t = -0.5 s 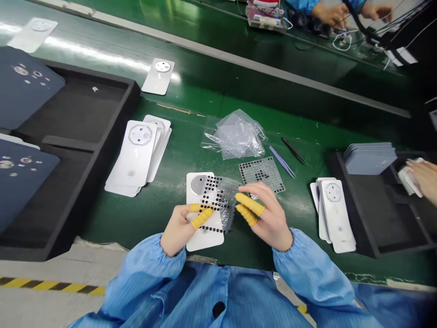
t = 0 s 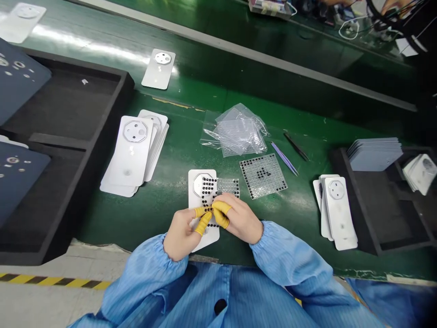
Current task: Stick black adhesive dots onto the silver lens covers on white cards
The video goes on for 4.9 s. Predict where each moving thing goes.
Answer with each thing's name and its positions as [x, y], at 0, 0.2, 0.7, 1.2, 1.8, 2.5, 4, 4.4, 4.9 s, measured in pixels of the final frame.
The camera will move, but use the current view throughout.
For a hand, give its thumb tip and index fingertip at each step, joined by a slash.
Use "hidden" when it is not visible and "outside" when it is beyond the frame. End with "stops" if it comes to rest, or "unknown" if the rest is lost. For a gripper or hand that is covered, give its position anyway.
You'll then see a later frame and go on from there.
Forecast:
white card with silver lens cover: [203, 210] [182, 203] [215, 211] [218, 211] [165, 196] [201, 220] [215, 227] [213, 230] [238, 214]
clear sheet of black adhesive dots: [220, 200] [218, 201] [209, 197] [201, 193] [214, 197] [217, 196] [217, 189] stops
left hand: [213, 221]/[216, 215] [194, 215]/[192, 201] [218, 221]/[207, 192] [222, 223]/[211, 191] [180, 204]/[152, 175] [208, 213]/[213, 208] [215, 226]/[206, 192] [215, 227]/[210, 199] [228, 224]/[228, 200]
right hand: [217, 212]/[211, 211] [219, 205]/[215, 204] [227, 202]/[224, 198] [223, 215]/[216, 201] [219, 209]/[217, 187] [219, 212]/[210, 209] [218, 222]/[208, 205] [218, 223]/[207, 202] [248, 195]/[257, 171]

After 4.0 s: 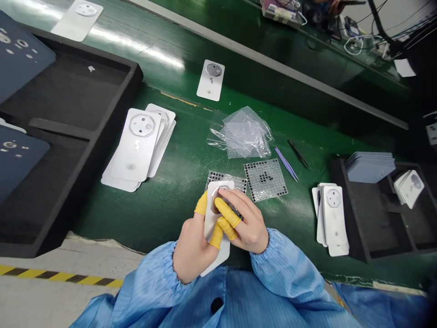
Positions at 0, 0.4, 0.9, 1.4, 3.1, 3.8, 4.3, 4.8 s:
white card with silver lens cover: [217, 228] [215, 231] [239, 216] [332, 216] [336, 222] stops
white card with silver lens cover: [211, 80] [211, 80] [211, 80] [211, 80] [211, 80] [226, 74] [244, 209] [233, 208]
clear sheet of black adhesive dots: [227, 190] [227, 190] [227, 190] [226, 197] [221, 202] [224, 204] [209, 195] [209, 195]
left hand: [218, 226]/[210, 192] [218, 228]/[214, 200] [231, 225]/[232, 202] [212, 203]/[204, 200] [200, 174]/[188, 152] [228, 91]/[224, 84] [237, 225]/[235, 193] [235, 226]/[230, 194]
right hand: [223, 223]/[215, 206] [223, 225]/[214, 203] [253, 198]/[262, 175] [317, 199]/[327, 187] [221, 207]/[215, 203] [238, 203]/[235, 196] [247, 205]/[239, 195] [236, 216]/[231, 199]

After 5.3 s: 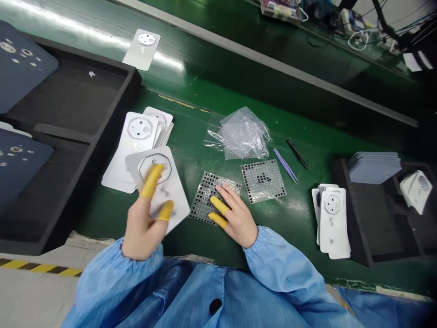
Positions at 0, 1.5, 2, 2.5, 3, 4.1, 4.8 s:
white card with silver lens cover: [160, 190] [174, 212] [208, 223] [211, 225] [344, 214] [341, 213] [341, 213]
clear sheet of black adhesive dots: [215, 199] [210, 209] [223, 204] [223, 204] [220, 207] [206, 215] [219, 202]
left hand: [175, 202]/[164, 172] [176, 212]/[152, 177] [208, 225]/[204, 191] [211, 224]/[211, 200] [208, 208]/[203, 185] [196, 196]/[179, 174] [206, 202]/[176, 175]
right hand: [215, 215]/[213, 195] [216, 203]/[209, 196] [213, 221]/[203, 203] [213, 220]/[205, 201] [342, 199]/[363, 182] [210, 222]/[204, 207] [211, 204]/[202, 200]

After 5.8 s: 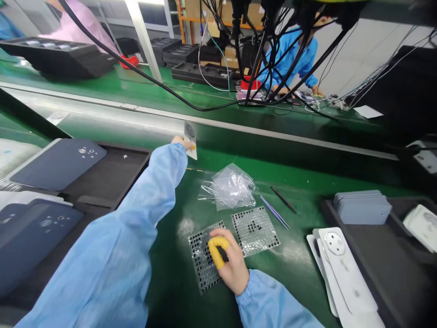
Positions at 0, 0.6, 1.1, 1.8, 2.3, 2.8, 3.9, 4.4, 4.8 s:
white card with silver lens cover: [190, 140] [202, 274] [197, 275] [198, 268] [191, 266] hidden [164, 271] [191, 282] [193, 283]
clear sheet of black adhesive dots: [210, 256] [193, 247] [193, 247] [193, 247] [193, 247] [208, 248] [207, 263] [212, 260] [212, 260]
left hand: [202, 141]/[199, 138] [215, 280]/[214, 259] [209, 287]/[211, 276] [203, 289]/[208, 280] [198, 260]/[196, 242] unknown
right hand: [217, 248]/[212, 245] [222, 262]/[212, 249] [211, 273]/[204, 250] [209, 279]/[201, 256] [217, 268]/[214, 246] [209, 264]/[201, 251] [205, 252]/[203, 253] [202, 272]/[189, 262] [199, 275]/[189, 254]

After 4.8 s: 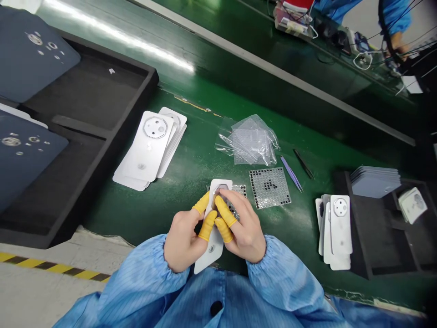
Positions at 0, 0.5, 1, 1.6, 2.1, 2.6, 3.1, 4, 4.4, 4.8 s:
white card with silver lens cover: [214, 226] [299, 221] [346, 230] [337, 221] stops
white card with silver lens cover: [147, 147] [147, 147] [147, 148] [137, 150] [178, 214] [181, 213] [175, 214] [179, 213] stops
purple tweezers: [292, 173] [292, 173] [292, 173] [292, 173] [292, 173] [292, 173] [286, 170] [198, 208] [204, 209] [201, 210]
black tweezers: [304, 164] [304, 164] [304, 164] [304, 164] [308, 161] [326, 154] [309, 166] stops
left hand: [215, 227]/[218, 222] [218, 212]/[218, 195] [161, 168]/[155, 155] [133, 161]/[112, 133] [172, 222]/[177, 214] [184, 225]/[186, 212] [184, 228]/[187, 212] [180, 229]/[182, 221] [181, 226]/[179, 227] [180, 229]/[178, 231]
right hand: [223, 220]/[216, 201] [302, 211]/[316, 190] [338, 209]/[345, 192] [293, 172]/[289, 162] [299, 159]/[301, 153] [314, 155]/[316, 148] [289, 171]/[291, 168] [211, 214]/[201, 208] [214, 216]/[206, 210] [213, 217]/[202, 215]

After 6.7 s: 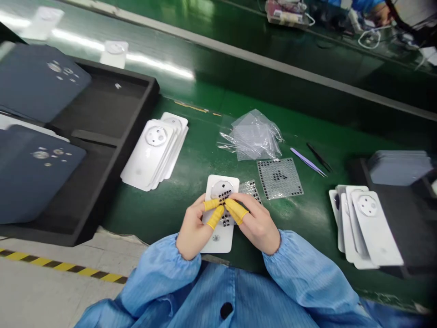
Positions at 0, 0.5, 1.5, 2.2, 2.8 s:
white card with silver lens cover: [220, 214] [181, 198] [225, 231] [231, 230] [225, 233]
clear sheet of black adhesive dots: [236, 200] [235, 188] [234, 181] stops
left hand: [226, 209]/[230, 202] [182, 191]/[163, 165] [229, 238]/[230, 225] [231, 233]/[225, 198] [231, 219]/[228, 210]
right hand: [235, 211]/[225, 206] [234, 176]/[229, 174] [234, 229]/[224, 211] [254, 217]/[244, 198] [239, 210]/[246, 188]

